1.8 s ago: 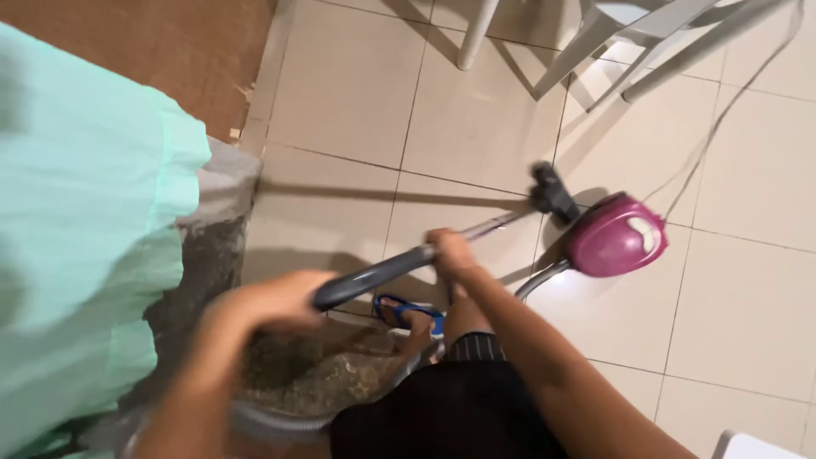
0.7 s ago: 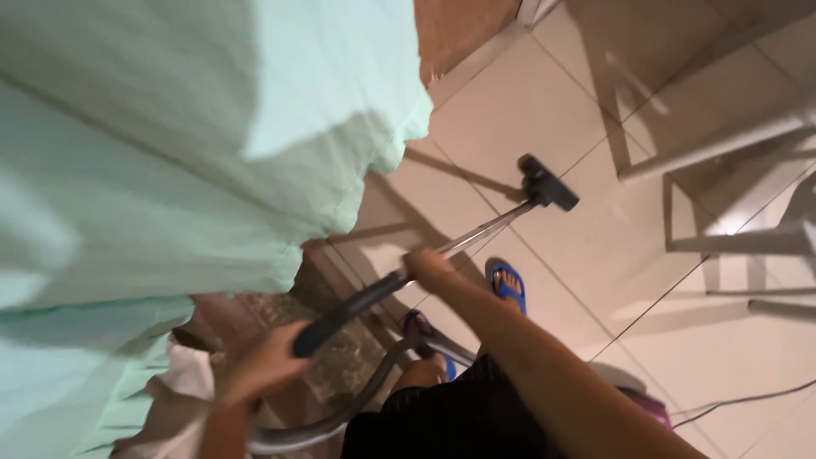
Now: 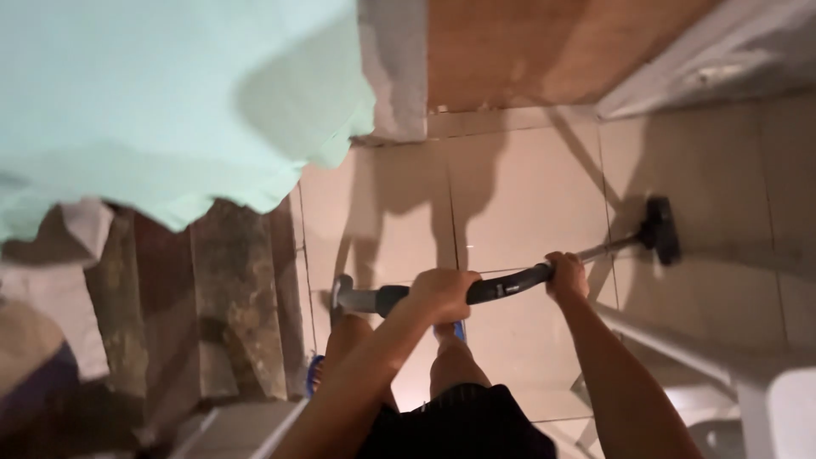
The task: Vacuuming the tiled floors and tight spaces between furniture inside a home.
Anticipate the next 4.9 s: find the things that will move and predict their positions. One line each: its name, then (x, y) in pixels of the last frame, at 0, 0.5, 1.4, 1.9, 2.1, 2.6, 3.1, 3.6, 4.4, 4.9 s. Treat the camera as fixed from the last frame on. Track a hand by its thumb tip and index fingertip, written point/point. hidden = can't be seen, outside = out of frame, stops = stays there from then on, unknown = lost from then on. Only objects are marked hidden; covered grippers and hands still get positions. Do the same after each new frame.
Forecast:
vacuum wand with black handle and floor head: (535, 274) (358, 354) (283, 240) (305, 95) (299, 85) outside outside outside (475, 139) (582, 159)
brown wooden door: (548, 51) (548, 51) (548, 51) (548, 51) outside outside hidden hidden hidden hidden
left hand: (461, 310)/(474, 291) outside/(275, 441) (332, 295)/(283, 305) (331, 63)/(333, 82) (333, 49)/(340, 70) outside outside outside (526, 83)/(500, 121) (692, 197)/(646, 252)
right hand: (550, 267)/(547, 258) (377, 331)/(373, 329) (320, 245)/(312, 236) outside outside outside unknown

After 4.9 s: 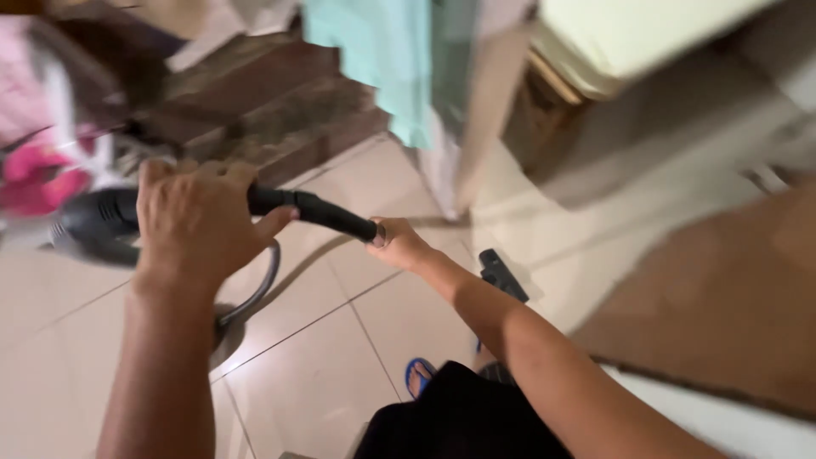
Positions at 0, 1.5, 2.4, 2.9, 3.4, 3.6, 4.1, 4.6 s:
vacuum wand with black handle and floor head: (367, 231) (680, 188) (719, 149) (798, 98) outside outside (794, 101) (704, 137)
brown wooden door: (714, 300) outside (794, 400) stops
left hand: (291, 216)/(247, 196) (631, 235)/(619, 220) (685, 188)/(677, 179) (766, 132)/(754, 125) (790, 115)/(781, 108) outside/(812, 91) (765, 137)/(753, 127) (665, 176)/(656, 165)
right hand: (371, 242)/(373, 240) (741, 282)/(796, 287) (683, 160)/(676, 165) (763, 109)/(755, 114) (794, 95)/(788, 99) outside/(815, 87) (760, 114)/(756, 119) (673, 149)/(668, 153)

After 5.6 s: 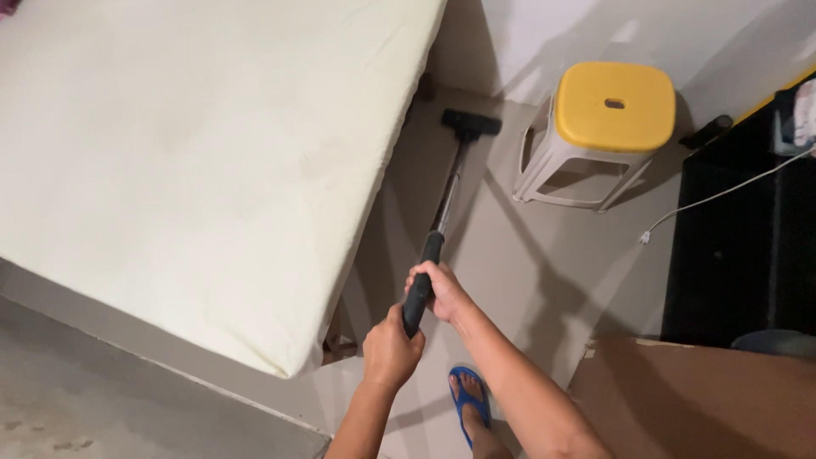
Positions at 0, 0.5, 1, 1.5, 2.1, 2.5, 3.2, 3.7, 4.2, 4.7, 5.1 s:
vacuum wand with black handle and floor head: (433, 244) (430, 191) (395, 273) outside outside (399, 305) (410, 434) outside (621, 362) (502, 346) (503, 344)
plastic stool with yellow seat: (599, 133) (599, 133) (599, 133) (599, 133) (599, 133) (599, 133) (599, 133) (599, 133) (599, 133) (549, 150) (510, 125)
left hand: (416, 331)/(403, 309) (409, 265)/(398, 246) (382, 360)/(367, 341) outside outside (407, 386)/(394, 371) outside outside outside/(535, 453) outside/(442, 447) outside/(458, 438)
right hand: (418, 266)/(416, 271) (412, 209)/(411, 218) (375, 294)/(376, 300) outside outside (424, 327)/(408, 341) (397, 410)/(396, 423) (506, 437)/(505, 457) (591, 337)/(590, 354) (479, 339)/(480, 354) (479, 345)/(479, 357)

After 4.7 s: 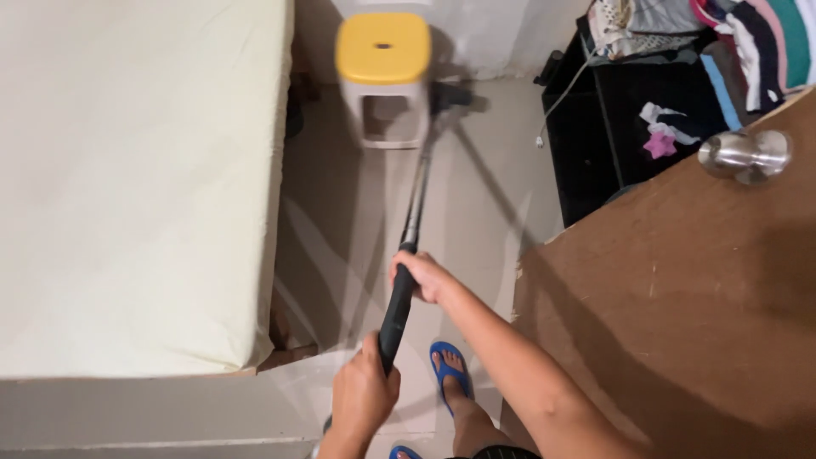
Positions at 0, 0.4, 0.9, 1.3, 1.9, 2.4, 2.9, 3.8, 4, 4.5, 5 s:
vacuum wand with black handle and floor head: (408, 250) (413, 253) (456, 218) (513, 148) (562, 153) (541, 235) (505, 356) (440, 389) (466, 295) (466, 187) (390, 377)
plastic stool with yellow seat: (385, 77) (355, 71) (352, 90) stops
left hand: (388, 367)/(378, 340) (408, 366)/(393, 333) (451, 302)/(437, 278) (540, 210)/(525, 202) (587, 214)/(569, 206) (541, 315)/(522, 289) outside/(468, 435) outside (458, 391)/(442, 366) (455, 248)/(441, 236) outside/(357, 446)
right hand: (393, 258)/(397, 269) (399, 267)/(402, 276) (443, 231)/(444, 239) (505, 157)/(503, 169) (557, 162)/(553, 172) (540, 236)/(531, 242) (509, 333)/(502, 340) (423, 389)/(425, 394) (452, 291)/(450, 299) (493, 258)/(485, 262) (395, 363)/(393, 365)

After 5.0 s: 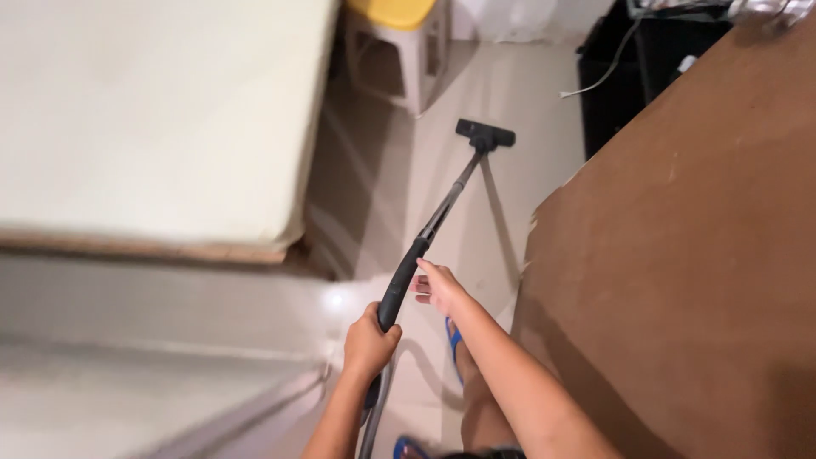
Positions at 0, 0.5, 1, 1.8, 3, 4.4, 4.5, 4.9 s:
vacuum wand with black handle and floor head: (420, 247) (355, 373) (442, 184) (472, 195) outside outside outside outside
left hand: (394, 327)/(382, 308) outside (421, 252)/(410, 238) (457, 270)/(447, 249) outside outside outside outside
right hand: (419, 259)/(416, 267) (355, 345)/(355, 356) (466, 271)/(461, 277) (465, 304)/(470, 293) outside outside outside outside

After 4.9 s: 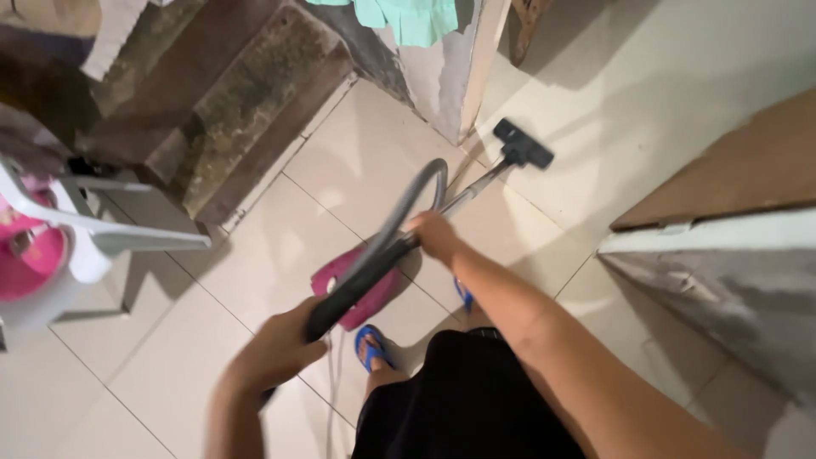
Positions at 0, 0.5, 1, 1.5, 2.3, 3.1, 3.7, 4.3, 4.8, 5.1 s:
vacuum wand with black handle and floor head: (405, 242) (300, 286) (498, 198) (539, 84) outside outside outside outside outside outside
left hand: (325, 345)/(329, 309) (143, 396)/(179, 348) (431, 263)/(433, 237) (507, 124)/(490, 114) outside outside outside outside outside outside
right hand: (421, 234)/(415, 235) (320, 280)/(320, 278) (506, 199)/(500, 195) (536, 92)/(531, 83) outside outside outside outside outside outside

